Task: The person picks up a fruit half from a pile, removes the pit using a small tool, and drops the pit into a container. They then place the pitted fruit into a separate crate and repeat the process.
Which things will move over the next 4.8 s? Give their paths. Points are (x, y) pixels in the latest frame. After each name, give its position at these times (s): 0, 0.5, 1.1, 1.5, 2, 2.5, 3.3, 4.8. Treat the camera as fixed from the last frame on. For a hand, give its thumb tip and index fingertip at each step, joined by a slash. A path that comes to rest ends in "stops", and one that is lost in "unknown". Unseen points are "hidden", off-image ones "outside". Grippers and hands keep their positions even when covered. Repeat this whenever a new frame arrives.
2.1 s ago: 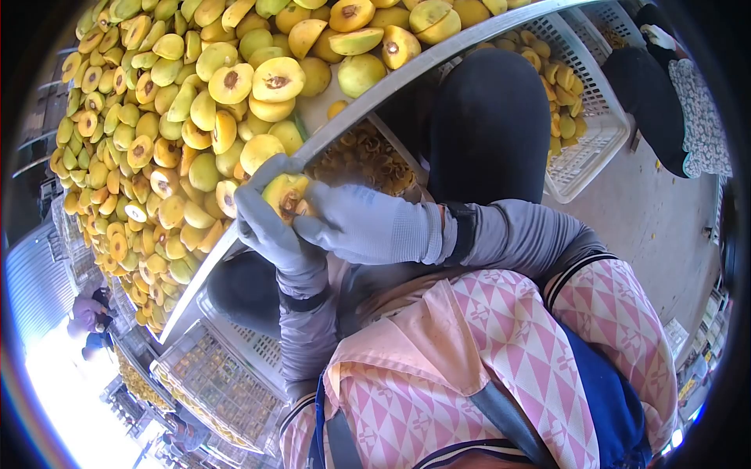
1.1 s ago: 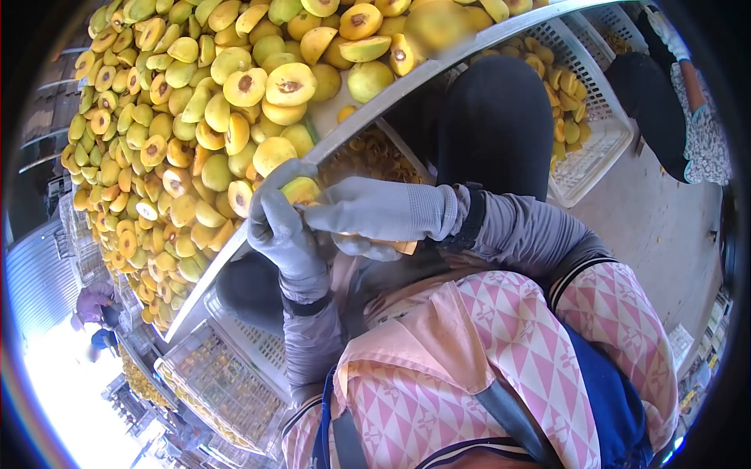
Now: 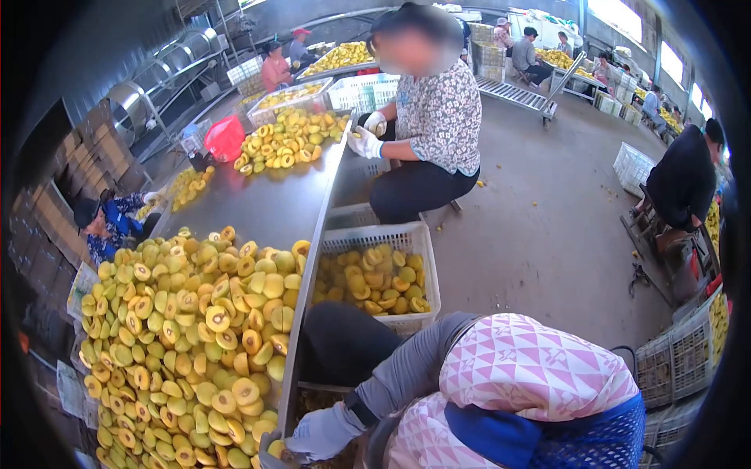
small metal pitting tool: hidden (294, 460) (291, 449) (291, 450) (287, 449) (307, 443) (255, 398) (284, 438)
yellow-green peach half: (278, 449) (281, 458) (280, 444) (280, 446) (284, 461) outside hidden hidden
yellow peach half: (224, 402) (224, 402) (224, 402) (224, 402) (224, 402) (224, 402) (239, 416) (277, 443)
left hand: (288, 446)/(264, 438) (276, 454)/(269, 444) (280, 442)/(276, 440) (267, 447)/(270, 438) (272, 455)/(270, 450) outside (240, 408)/(227, 405) (252, 439)/(259, 427)
right hand: (303, 460)/(299, 449) (304, 461)/(300, 452) (306, 449)/(304, 456) (306, 453)/(311, 458) (301, 445)/(307, 455) (316, 445)/(321, 435) (275, 414)/(267, 403) (297, 444)/(295, 435)

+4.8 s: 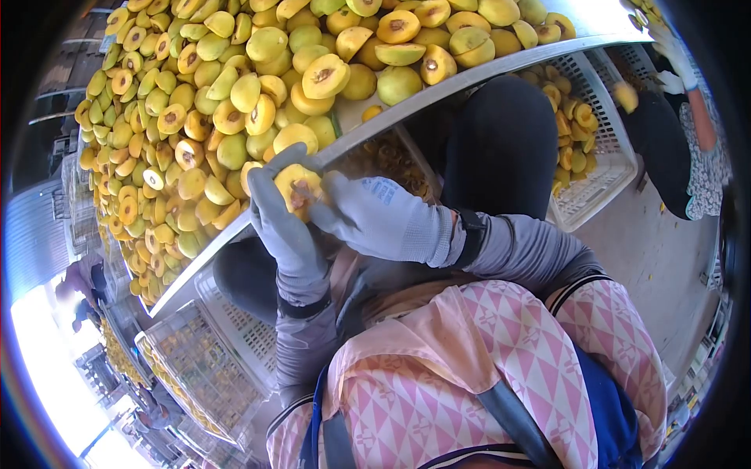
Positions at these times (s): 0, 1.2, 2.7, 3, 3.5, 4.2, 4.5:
small metal pitting tool: (313, 195) (321, 202) (342, 206) (335, 190) (309, 171) (318, 180) (320, 190)
yellow peach half: (298, 190) (318, 182) hidden hidden hidden hidden hidden
yellow peach half: (261, 114) (261, 114) (261, 114) (264, 117) (290, 177) (302, 176) (306, 183)
left hand: (263, 176)/(293, 152) (295, 157)/(318, 149) (241, 141)/(226, 128) (275, 117)/(250, 103) (289, 160)/(283, 143) (273, 160)/(299, 148) (270, 155)/(310, 155)
right hand: (322, 218)/(332, 202) (335, 229)/(332, 216) (351, 226)/(354, 197) (343, 213)/(348, 183) (324, 203)/(323, 183) (332, 213)/(332, 185) (333, 220)/(336, 195)

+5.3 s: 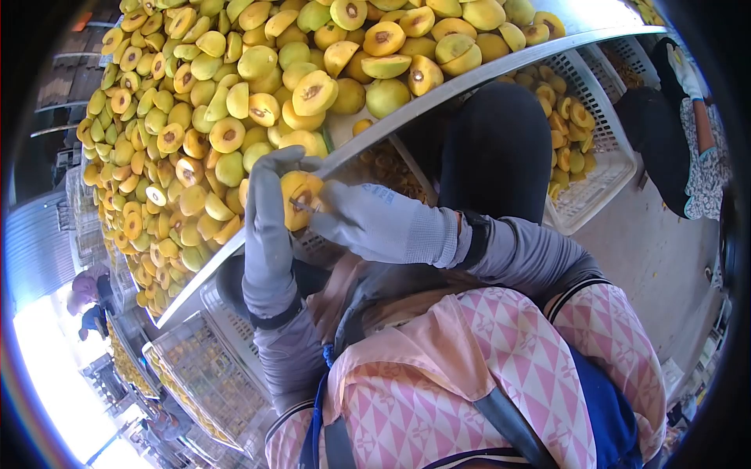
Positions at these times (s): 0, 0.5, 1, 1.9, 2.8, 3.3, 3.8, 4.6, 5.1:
small metal pitting tool: (312, 205) (318, 206) (320, 201) (324, 198) (298, 184) (306, 172) (304, 187) (311, 207) (307, 203)
yellow peach half: (300, 198) (305, 193) (291, 212) hidden hidden hidden hidden hidden hidden
yellow peach half: (228, 135) (228, 135) (228, 135) (229, 134) (280, 187) (301, 178) (294, 192) (290, 204) (294, 199)
left hand: (268, 172)/(302, 158) (287, 187)/(294, 166) (271, 188)/(287, 175) (235, 136)/(215, 125) (247, 189)/(268, 160) (312, 197)/(296, 158) (249, 190)/(286, 153) (256, 185)/(284, 167) (249, 187)/(286, 163)
right hand: (321, 225)/(328, 208) (325, 220)/(329, 205) (328, 224)/(322, 230) (336, 225)/(334, 195) (322, 216)/(309, 191) (330, 200)/(315, 164) (324, 215)/(321, 191) (320, 226)/(323, 206) (317, 222)/(321, 204)

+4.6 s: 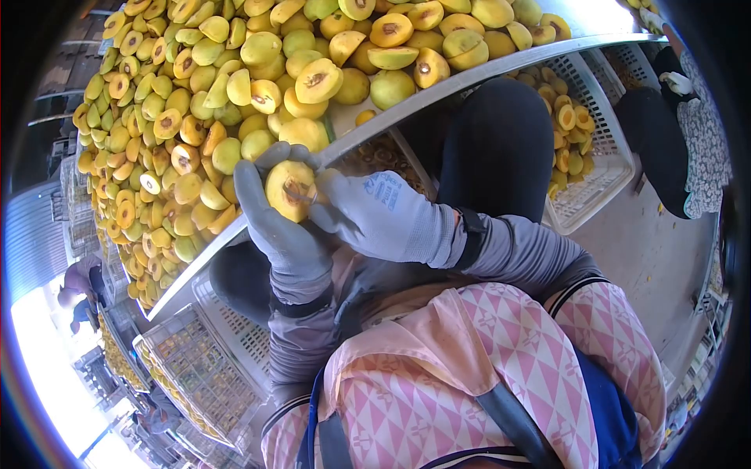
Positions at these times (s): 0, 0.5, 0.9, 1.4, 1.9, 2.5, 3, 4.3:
small metal pitting tool: (312, 195) (308, 191) (310, 206) (310, 201) (318, 214) (326, 228) (323, 210) (327, 186)
yellow peach half: (291, 190) (296, 185) (304, 189) (309, 188) (313, 203) (208, 301) hidden hidden
left hand: (257, 168)/(286, 152) (250, 170)/(289, 148) (262, 169)/(300, 161) (274, 164)/(304, 166) (277, 179)/(309, 174) (197, 290)/(196, 281) (234, 116)/(226, 73) (275, 184)/(263, 161)
right hand: (322, 215)/(325, 194) (319, 211)/(323, 192) (326, 226)/(322, 207) (319, 214)/(317, 213) (323, 229)/(325, 231) (351, 243)/(327, 209) (339, 225)/(348, 206) (336, 215)/(340, 189)

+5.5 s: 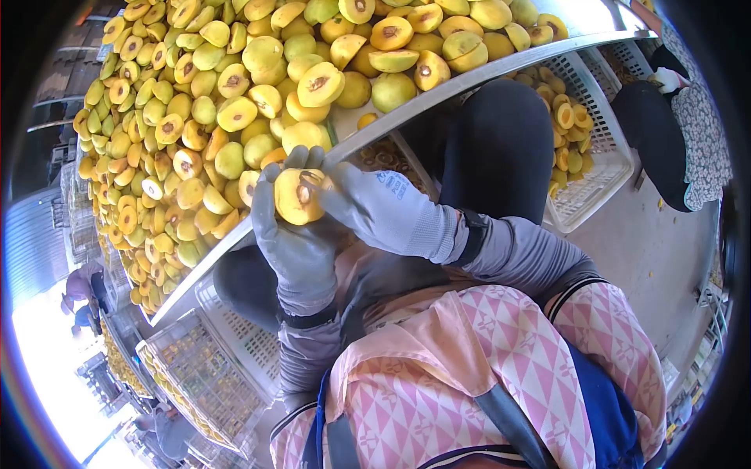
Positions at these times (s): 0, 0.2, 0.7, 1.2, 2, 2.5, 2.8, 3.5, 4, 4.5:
small metal pitting tool: (316, 182) (314, 187) (318, 190) (319, 192) (309, 258) (311, 184) (312, 188) (313, 196) (316, 204) (317, 202)
left hand: (270, 181)/(283, 161) (268, 180)/(283, 162) (310, 177)/(306, 167) (289, 174)/(304, 169) (248, 176)/(278, 169) (263, 175)/(273, 165) (303, 172)/(283, 171) (274, 166)/(288, 157) (295, 181)/(293, 168) (308, 177)/(292, 176)
right hand: (335, 204)/(329, 191) (331, 211)/(323, 180) (333, 220)/(331, 197) (334, 226)/(317, 199) (330, 276)/(321, 253) (319, 210)/(325, 201) (322, 220)/(321, 210) (319, 211)/(320, 215) (325, 228)/(316, 210) (329, 230)/(322, 215)

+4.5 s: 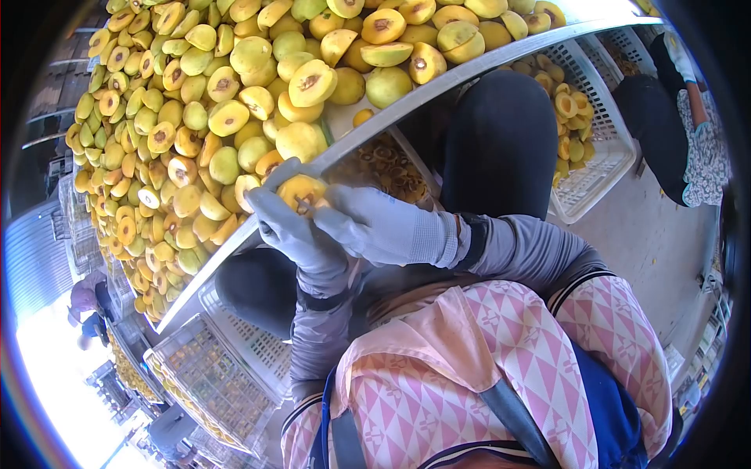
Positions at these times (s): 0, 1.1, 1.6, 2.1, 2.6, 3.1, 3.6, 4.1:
small metal pitting tool: (315, 206) (315, 210) (311, 213) (312, 217) (330, 210) (335, 223) (341, 179) (313, 179)
yellow peach half: (303, 196) (303, 202) (307, 199) (304, 203) (269, 241) (229, 336) hidden hidden
orange-yellow peach half: (270, 164) (270, 164) (270, 164) (270, 164) (270, 164) (270, 164) (281, 147) (285, 195)
left hand: (303, 182)/(287, 181) (259, 202)/(299, 172) (265, 191)/(304, 170) (269, 188)/(309, 177) (213, 240)/(262, 213) (195, 309)/(187, 301) (281, 142)/(273, 124) (286, 182)/(266, 153)
right hand: (327, 235)/(320, 219) (327, 237)/(318, 229) (320, 227)/(322, 243) (332, 234)/(336, 219) (336, 227)/(347, 215) (349, 241)/(364, 225) (349, 211)/(343, 179) (323, 203)/(327, 189)

